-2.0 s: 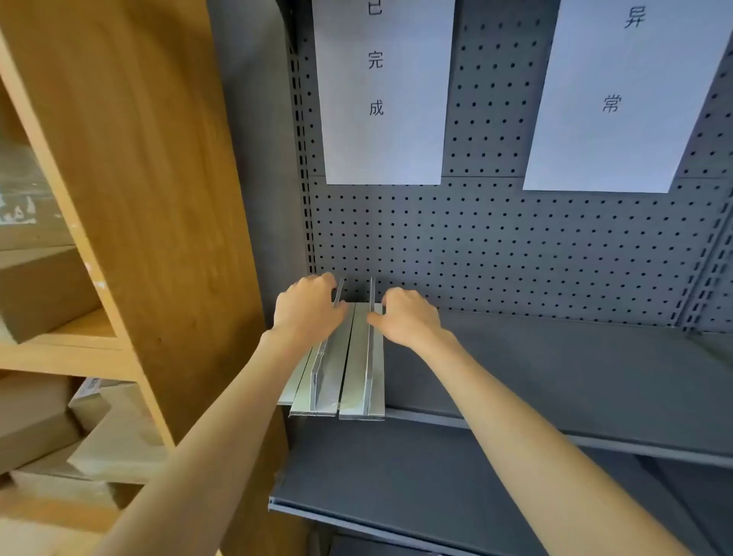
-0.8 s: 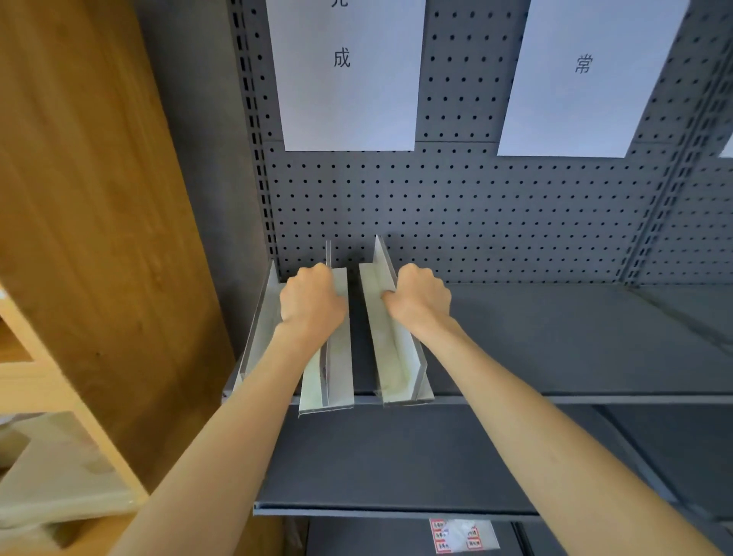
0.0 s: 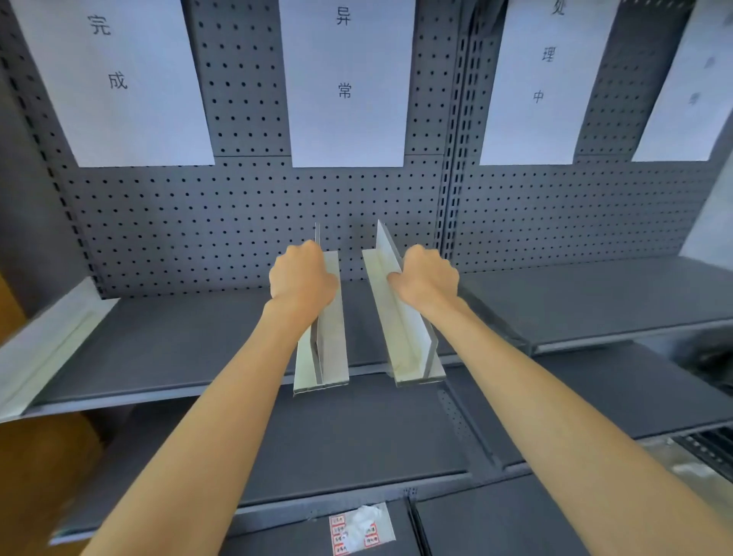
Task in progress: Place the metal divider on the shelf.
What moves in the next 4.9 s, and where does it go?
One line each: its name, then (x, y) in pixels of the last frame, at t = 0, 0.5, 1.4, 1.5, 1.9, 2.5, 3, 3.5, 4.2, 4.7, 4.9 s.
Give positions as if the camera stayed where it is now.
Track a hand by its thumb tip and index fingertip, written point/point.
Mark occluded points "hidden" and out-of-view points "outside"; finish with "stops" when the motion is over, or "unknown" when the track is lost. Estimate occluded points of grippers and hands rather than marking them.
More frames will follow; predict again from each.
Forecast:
metal T-shaped divider: (324, 323) (444, 311) (481, 310) (484, 310) (484, 313) (483, 316) (467, 298) stops
metal T-shaped divider: (403, 312) (540, 306) (577, 274) (576, 274) (577, 276) (576, 278) (623, 273) (694, 274) (683, 286) (675, 285) (676, 285)
left hand: (308, 278)/(313, 271) (437, 265)/(450, 264) (479, 270)/(491, 266) (482, 270)/(493, 268) (483, 275)/(496, 271) (484, 281)/(494, 277) (522, 246)/(513, 246) (588, 245)/(592, 244) (593, 254)/(580, 256) (587, 255)/(577, 258) (591, 252)/(581, 254)
right hand: (403, 272)/(412, 274) (526, 269)/(547, 271) (559, 250)/(577, 247) (558, 250)/(576, 248) (557, 254)/(575, 251) (555, 254)/(575, 252) (600, 249)/(621, 247) (661, 253)/(684, 249) (649, 265)/(670, 262) stops

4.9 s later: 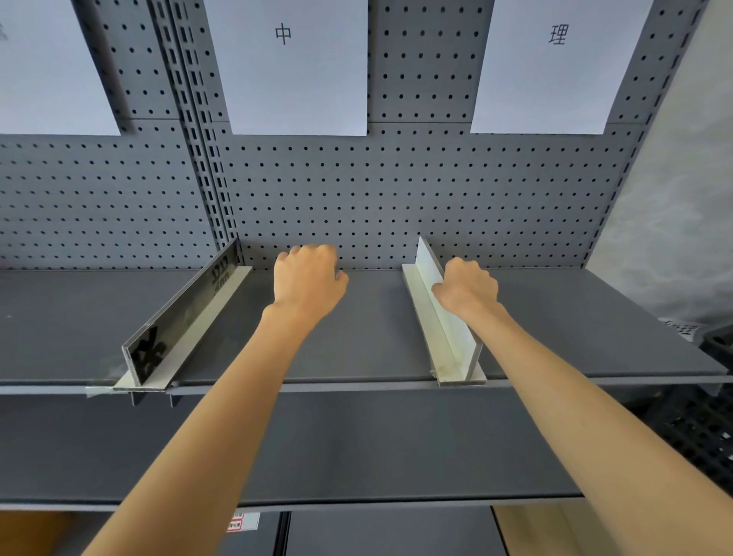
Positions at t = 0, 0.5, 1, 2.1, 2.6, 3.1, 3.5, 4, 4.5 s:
metal T-shaped divider: (444, 319) (237, 263) stops
left hand: (333, 262)/(327, 263) (312, 228)/(305, 219) (85, 228)/(84, 223) outside outside outside outside outside outside
right hand: (446, 285)/(452, 287) (409, 220)/(415, 215) (196, 213)/(213, 203) outside outside outside outside outside outside

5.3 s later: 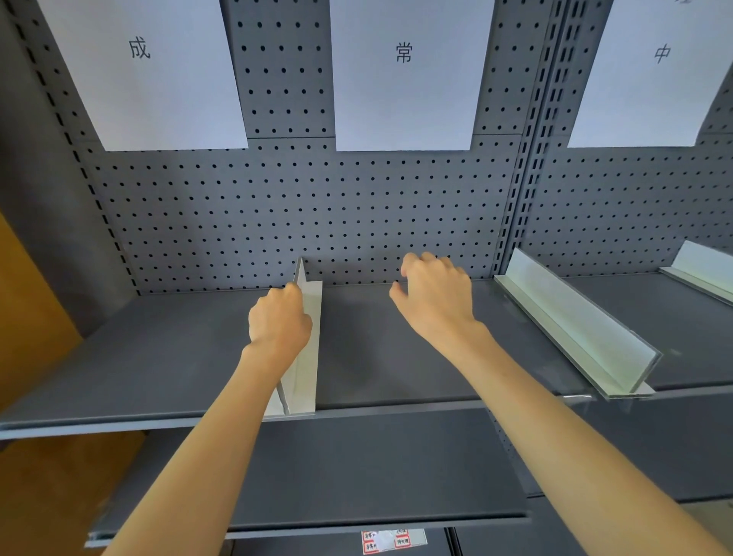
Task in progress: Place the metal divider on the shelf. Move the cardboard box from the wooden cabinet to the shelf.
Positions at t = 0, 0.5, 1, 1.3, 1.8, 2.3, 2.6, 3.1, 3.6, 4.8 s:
metal T-shaped divider: (299, 347) (299, 348) (77, 385) stops
left hand: (292, 310)/(289, 299) (310, 298)/(293, 282) (313, 264)/(303, 262) (307, 277)/(299, 270) (145, 330)/(132, 319) outside outside outside outside unknown
right hand: (397, 270)/(406, 265) (402, 268)/(410, 262) (431, 265)/(436, 255) (436, 271)/(441, 263) (290, 303)/(303, 288) outside outside outside outside outside

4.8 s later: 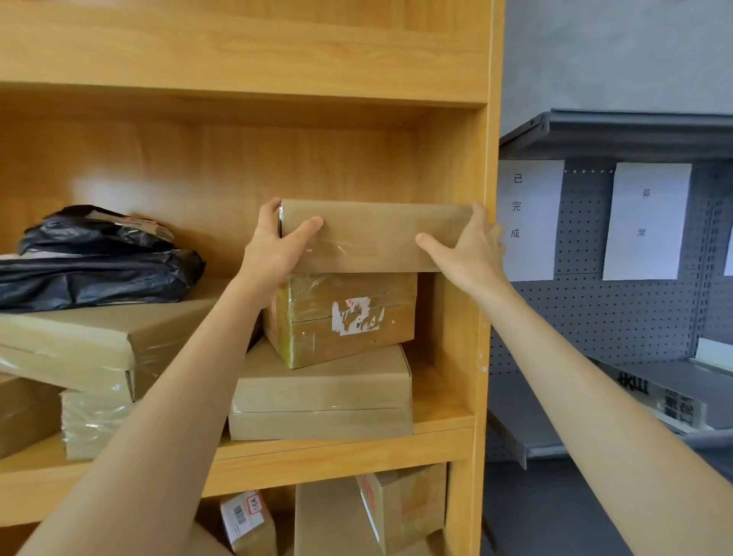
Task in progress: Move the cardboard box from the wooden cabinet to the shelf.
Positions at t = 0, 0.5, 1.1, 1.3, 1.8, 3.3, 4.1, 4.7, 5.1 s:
flat cardboard box with shipping label: (376, 236) (374, 240) (342, 253) (309, 277) (289, 262) (278, 335) (238, 309) (184, 394) (264, 387)
left hand: (320, 214)/(281, 191) (308, 193)/(275, 191) (226, 257)/(197, 256) (162, 294)/(127, 289) (106, 372)/(68, 297) outside (158, 540)/(125, 372) outside/(5, 374) (79, 503)/(53, 367)
right hand: (419, 233)/(476, 199) (425, 220)/(474, 214) (449, 246)/(469, 264) (429, 293)/(440, 300) (364, 346)/(497, 251) (445, 452)/(434, 360) (285, 518)/(417, 359) outside/(414, 354) (397, 529)/(471, 384)

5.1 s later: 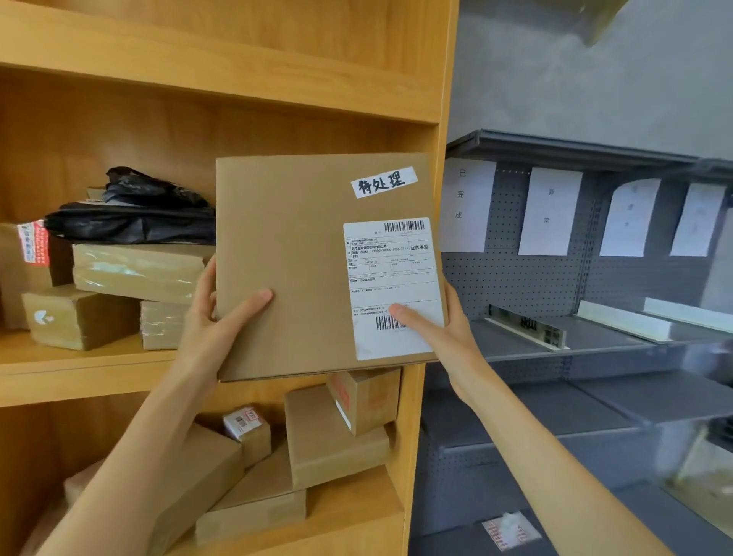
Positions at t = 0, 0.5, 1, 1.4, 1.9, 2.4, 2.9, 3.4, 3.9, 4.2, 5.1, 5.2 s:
flat cardboard box with shipping label: (329, 264) (518, 276) outside outside outside outside outside outside outside outside outside outside
left hand: (271, 291)/(224, 251) (452, 291)/(393, 246) (688, 320)/(627, 279) outside/(699, 271) outside outside outside outside outside/(714, 281) outside/(703, 290) (718, 300)/(692, 301) (719, 300)/(693, 301)
right hand: (389, 311)/(420, 270) (548, 319)/(570, 285) outside outside outside outside outside outside outside outside outside/(730, 298) outside/(730, 298)

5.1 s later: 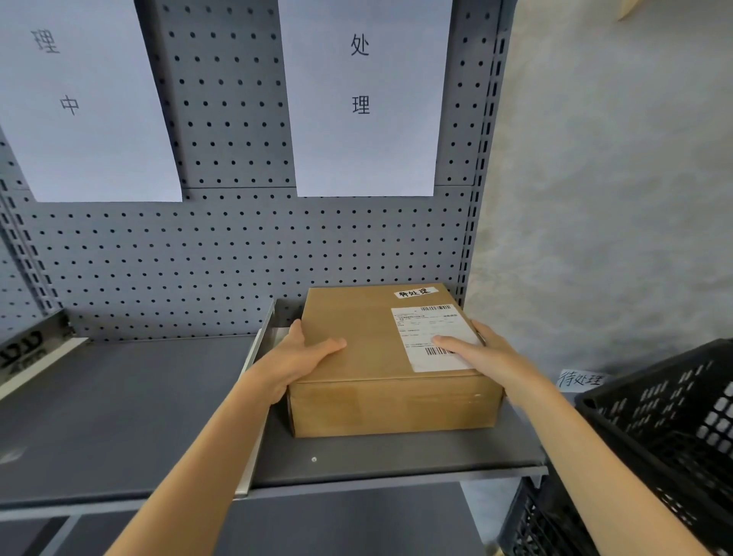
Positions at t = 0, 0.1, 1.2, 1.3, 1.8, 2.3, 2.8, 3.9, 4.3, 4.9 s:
flat cardboard box with shipping label: (389, 358) (392, 357) (298, 467) (298, 467) hidden hidden hidden hidden hidden hidden
left hand: (344, 334)/(315, 324) (344, 335)/(315, 324) outside outside unknown
right hand: (432, 334)/(448, 317) (431, 334)/(447, 319) (51, 373)/(104, 324) outside unknown

